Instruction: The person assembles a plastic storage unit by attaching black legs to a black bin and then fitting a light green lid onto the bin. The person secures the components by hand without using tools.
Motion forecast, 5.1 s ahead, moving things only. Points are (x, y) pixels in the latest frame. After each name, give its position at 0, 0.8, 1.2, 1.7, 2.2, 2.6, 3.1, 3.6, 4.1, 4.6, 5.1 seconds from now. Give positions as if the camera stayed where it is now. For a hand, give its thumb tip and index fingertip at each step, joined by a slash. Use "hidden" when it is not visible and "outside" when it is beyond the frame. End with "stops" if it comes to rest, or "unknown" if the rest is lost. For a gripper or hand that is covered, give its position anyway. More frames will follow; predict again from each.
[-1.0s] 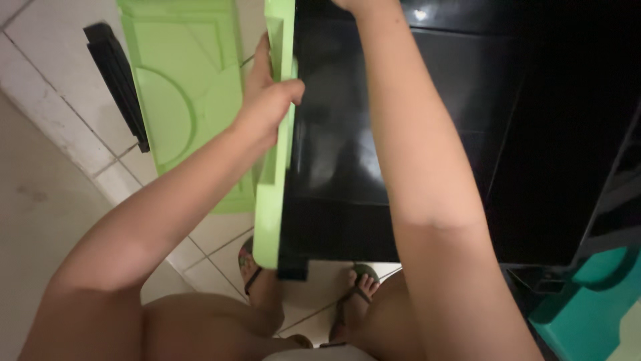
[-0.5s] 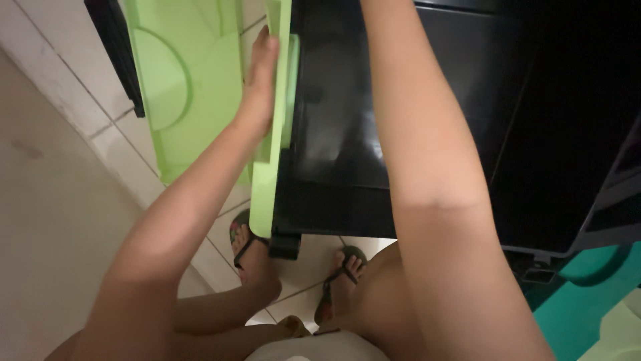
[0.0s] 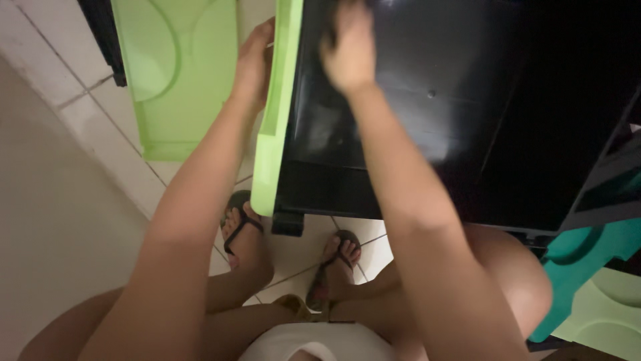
light green plastic lid: (281, 80) (294, 112) (295, 108) (282, 88) (276, 81) (276, 57) (274, 50) (258, 56) (232, 66) (257, 72) (270, 75)
left hand: (265, 28)/(283, 18) (267, 65)/(279, 68) (271, 67)/(281, 73) (278, 65)/(287, 61) (277, 72)/(283, 74) (266, 4)/outside outside outside outside outside outside
right hand: (314, 65)/(321, 15) (306, 110)/(312, 56) (312, 106)/(314, 59) (301, 124)/(308, 46) (303, 121)/(309, 44) (305, 97)/(309, 27) (300, 63)/outside (298, 61)/outside (298, 54)/outside outside unknown

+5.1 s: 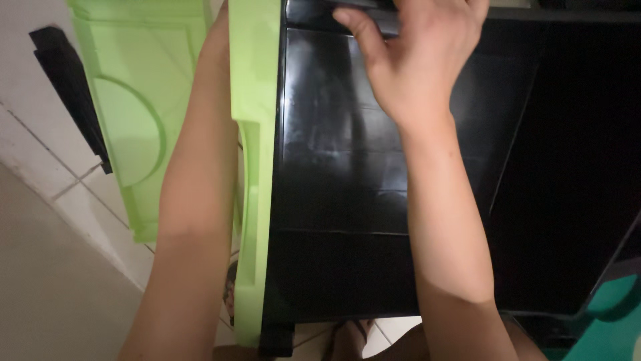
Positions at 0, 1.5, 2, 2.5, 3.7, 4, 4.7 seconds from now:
light green plastic lid: (257, 155) (242, 152) (246, 145) (259, 185) (261, 269) (272, 254) (271, 252)
left hand: (249, 1)/(259, 2) outside (220, 56)/(246, 42) (244, 167)/(256, 156) (284, 304)/(245, 249) (284, 276)/(256, 246) (261, 249)/(256, 243)

